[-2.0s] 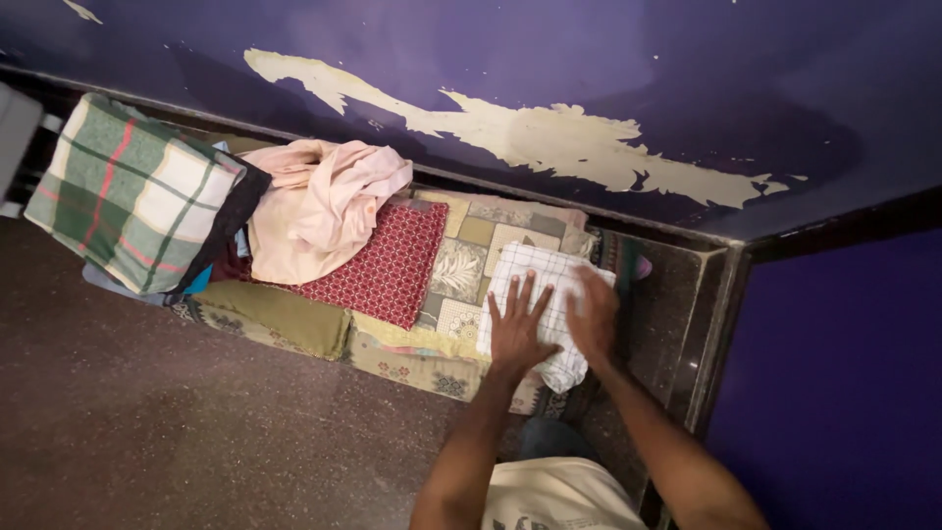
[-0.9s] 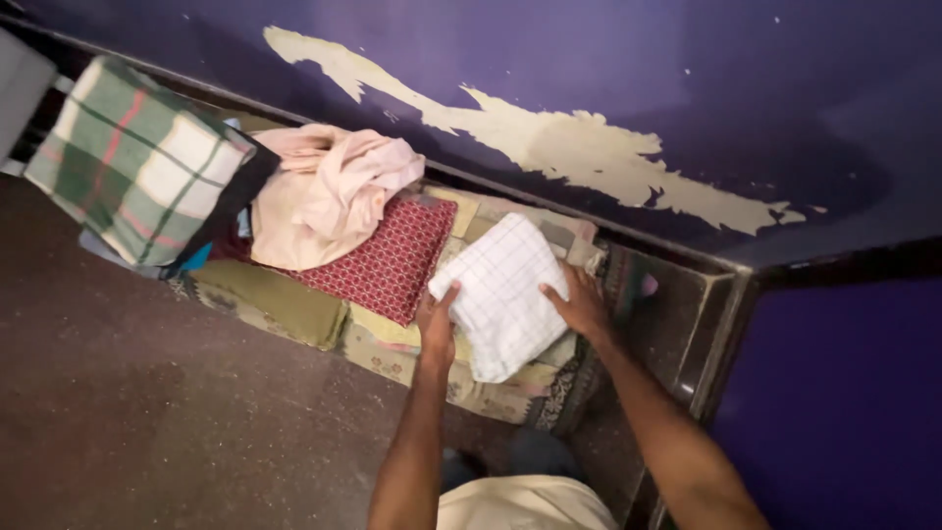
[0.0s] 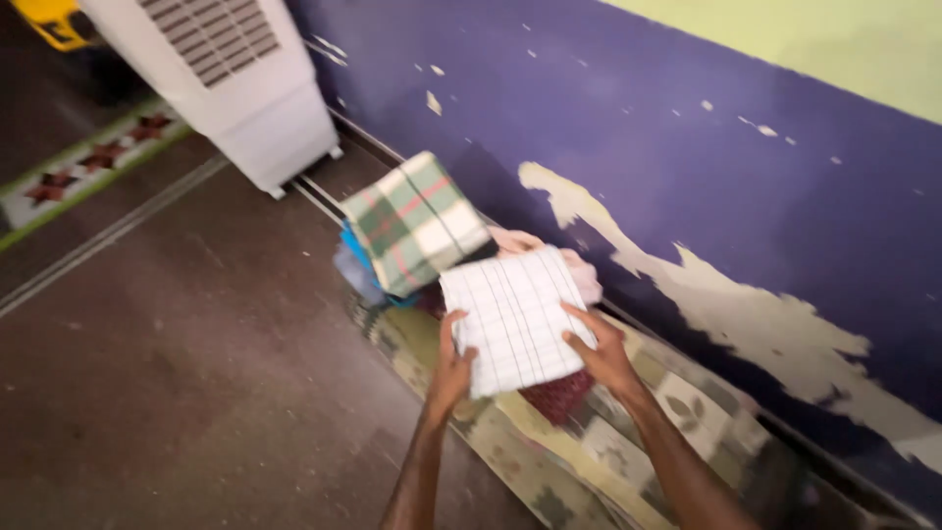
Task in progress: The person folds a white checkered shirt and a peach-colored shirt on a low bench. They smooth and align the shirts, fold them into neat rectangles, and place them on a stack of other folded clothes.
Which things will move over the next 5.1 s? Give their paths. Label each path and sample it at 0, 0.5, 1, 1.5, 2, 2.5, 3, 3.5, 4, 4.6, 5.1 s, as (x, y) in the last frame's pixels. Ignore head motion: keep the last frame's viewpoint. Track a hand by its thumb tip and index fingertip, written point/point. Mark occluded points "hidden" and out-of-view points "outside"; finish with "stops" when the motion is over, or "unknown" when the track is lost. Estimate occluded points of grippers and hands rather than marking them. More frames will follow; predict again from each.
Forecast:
white checkered shirt: (515, 319) (348, 182) (328, 152) outside stops
peach-colored shirt: (567, 265) (567, 265) (567, 265) (537, 284) (558, 347) (589, 395) (413, 183) hidden hidden hidden hidden
left hand: (472, 352)/(462, 312) (435, 254)/(410, 217) (452, 277)/(431, 226) (494, 313)/(469, 288) (563, 341)/(564, 326) (528, 366)/(547, 355) (357, 268)/(333, 275) (22, 64)/(76, 100) outside (29, 388)/(54, 343) outside
right hand: (562, 335)/(560, 306) (452, 233)/(450, 207) (437, 242)/(439, 215) (562, 335)/(561, 321) (619, 451)/(595, 437) (626, 341)/(580, 339) (513, 184)/(498, 163) (456, 185)/(484, 147) (339, 112)/(328, 55) outside/(19, 90) outside/(30, 179)

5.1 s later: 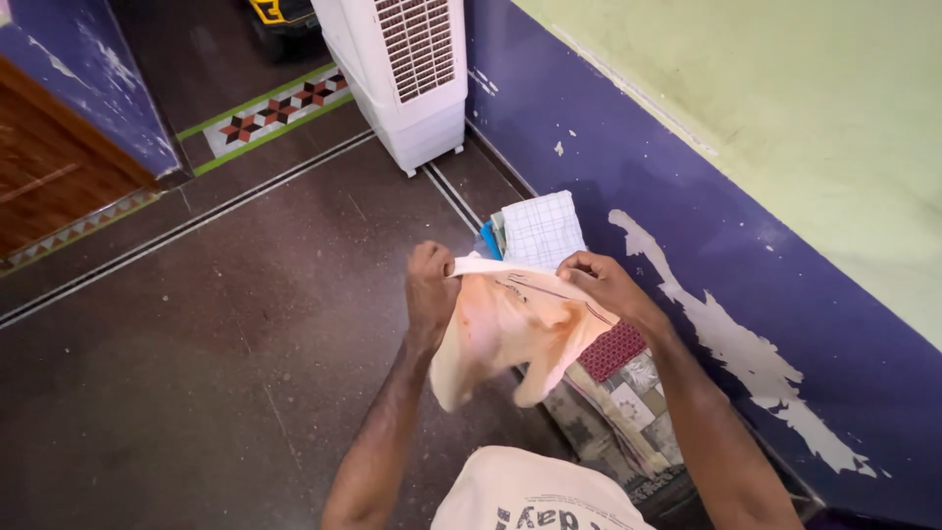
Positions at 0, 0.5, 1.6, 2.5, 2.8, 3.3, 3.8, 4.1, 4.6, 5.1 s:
peach-colored shirt: (512, 324) (510, 296) (515, 298) (521, 294) (533, 300) (542, 312) (529, 333) (525, 334) (513, 328) (542, 329)
left hand: (455, 269)/(450, 266) (451, 242)/(449, 230) (450, 231)/(446, 222) (459, 253)/(457, 247) (501, 304)/(502, 274) (540, 284)/(532, 288) (540, 269)/(538, 267) (529, 265)/(530, 266) (512, 257)/(514, 258) (546, 299)/(534, 300)
right hand: (561, 279)/(559, 276) (566, 279)/(574, 272) (588, 266)/(594, 255) (603, 246)/(606, 241) (587, 261)/(584, 244) (576, 265)/(583, 251) (548, 285)/(552, 272) (548, 298)/(550, 294) (537, 315)/(532, 316) (544, 303)/(544, 304)

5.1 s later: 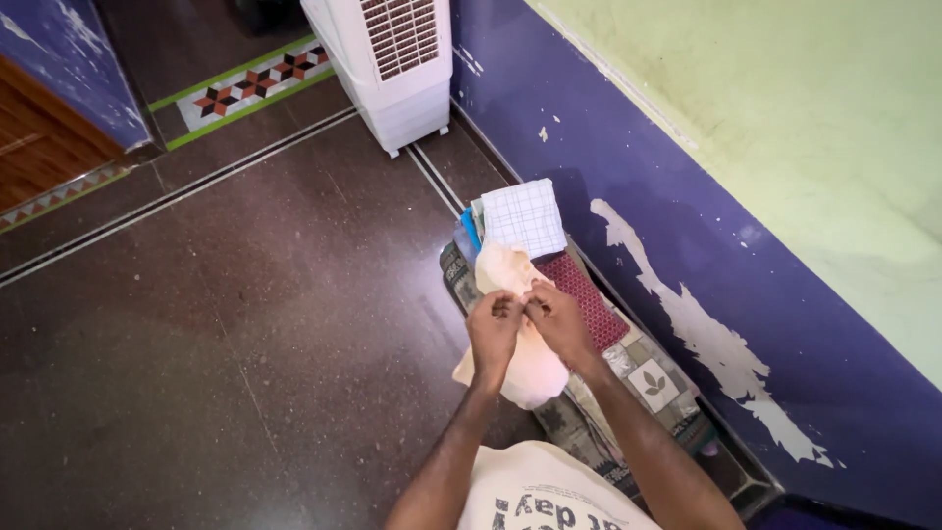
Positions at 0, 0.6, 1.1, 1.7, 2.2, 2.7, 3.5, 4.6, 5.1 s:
peach-colored shirt: (521, 327) (522, 323) (515, 329) (515, 336) (516, 326) (520, 330) (524, 327) (512, 323) (538, 343)
left hand: (526, 298)/(514, 297) (506, 314)/(499, 308) (522, 317)/(520, 307) (518, 315)/(514, 307) (519, 313)/(524, 307) (516, 304)/(521, 303) (519, 309)/(503, 300) (508, 272)/(512, 270) (505, 336)/(507, 326)
right hand: (524, 301)/(524, 301) (559, 295)/(574, 274) (530, 308)/(544, 295) (528, 317)/(539, 307) (528, 317)/(541, 301) (525, 310)/(543, 292) (539, 305)/(545, 296) (540, 311)/(535, 311) (559, 303)/(549, 307)

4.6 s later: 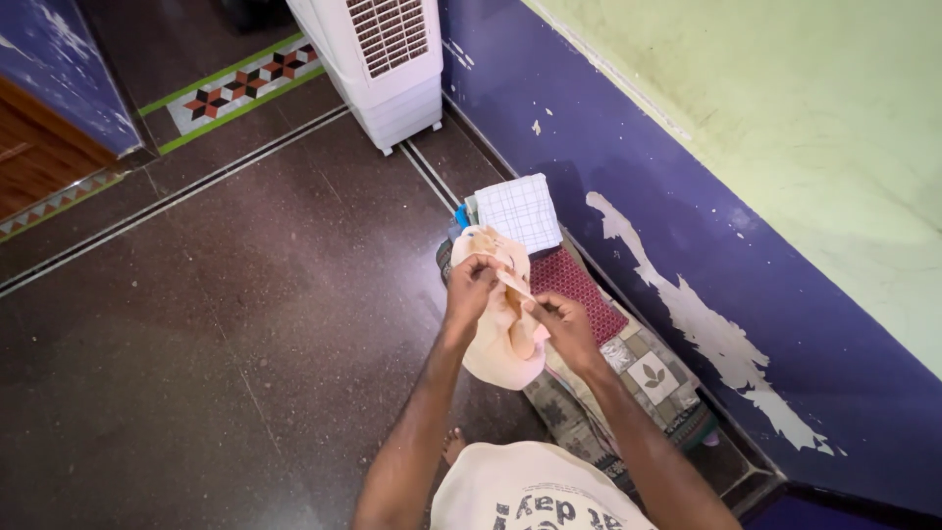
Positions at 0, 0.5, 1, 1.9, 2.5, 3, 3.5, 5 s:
peach-colored shirt: (502, 318) (528, 337) (522, 328) (526, 332) (529, 346) (529, 348) (528, 344) (529, 354)
left hand: (495, 267)/(500, 265) (495, 331)/(497, 321) (472, 300)/(473, 286) (507, 315)/(515, 314) (530, 325)/(531, 315) (529, 323)/(529, 314) (530, 319)/(524, 285) (526, 312)/(530, 304)
right hand: (528, 305)/(524, 305) (548, 296)/(538, 301) (568, 295)/(563, 300) (548, 309)/(541, 307) (540, 320)/(540, 308) (541, 321)/(540, 311) (543, 321)/(541, 311) (543, 313)/(539, 308)

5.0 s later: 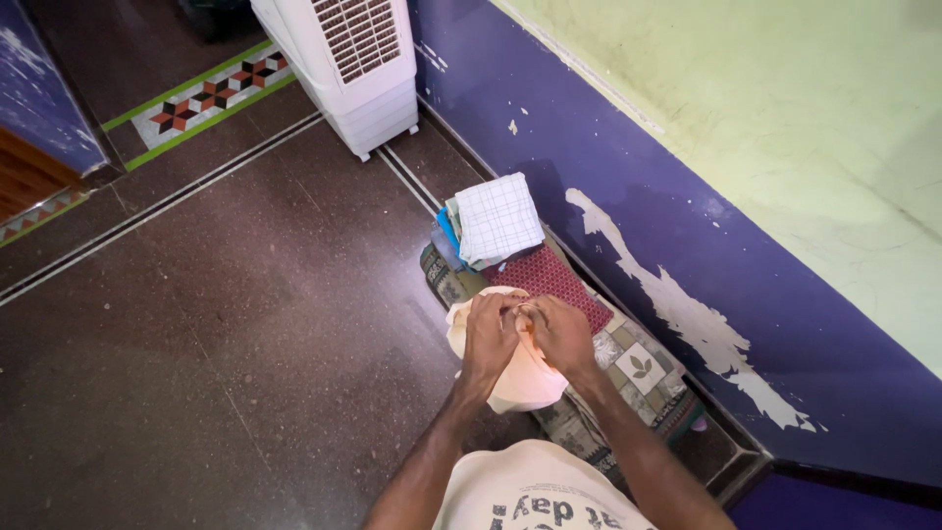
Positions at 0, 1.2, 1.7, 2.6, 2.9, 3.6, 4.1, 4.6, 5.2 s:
peach-colored shirt: (517, 353) (513, 343) (515, 333) (526, 342) (528, 342) (504, 319) (519, 335) (525, 328) (519, 338)
left hand: (511, 312)/(516, 303) (505, 281)/(503, 269) (493, 290)/(492, 282) (506, 297)/(507, 286) (489, 302)/(485, 285) (420, 275)/(421, 265) (477, 290)/(480, 276) (472, 289)/(475, 277) (519, 318)/(522, 307)
right hand: (529, 311)/(525, 307) (516, 284)/(510, 281) (515, 296)/(512, 288) (540, 290)/(534, 276) (551, 285)/(554, 269) (565, 283)/(573, 282) (568, 282)/(571, 291) (561, 296)/(554, 295) (533, 308)/(527, 300)

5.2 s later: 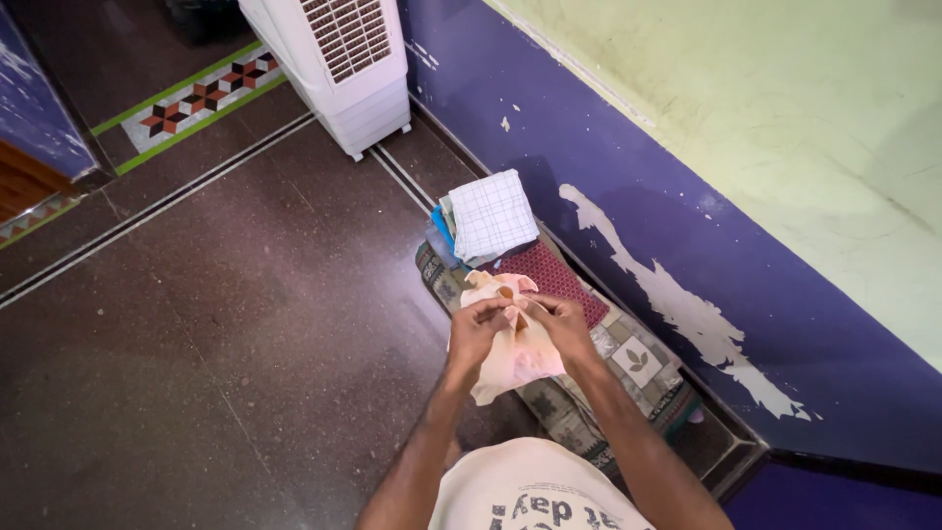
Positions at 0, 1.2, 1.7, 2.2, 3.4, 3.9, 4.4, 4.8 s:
peach-colored shirt: (512, 336) (517, 344) (516, 351) (515, 347) (516, 344) (500, 325) (538, 327) (541, 324)
left hand: (511, 315)/(515, 304) (513, 308)/(517, 302) (516, 305)/(515, 298) (502, 299)/(510, 300) (483, 296)/(486, 273) (433, 287)/(427, 273) (475, 304)/(482, 293) (482, 290)/(487, 288)
right hand: (525, 306)/(519, 297) (527, 312)/(520, 297) (524, 307)/(522, 295) (519, 311)/(519, 297) (523, 308)/(525, 300) (560, 286)/(562, 280) (570, 276)/(557, 279) (593, 266)/(582, 266)

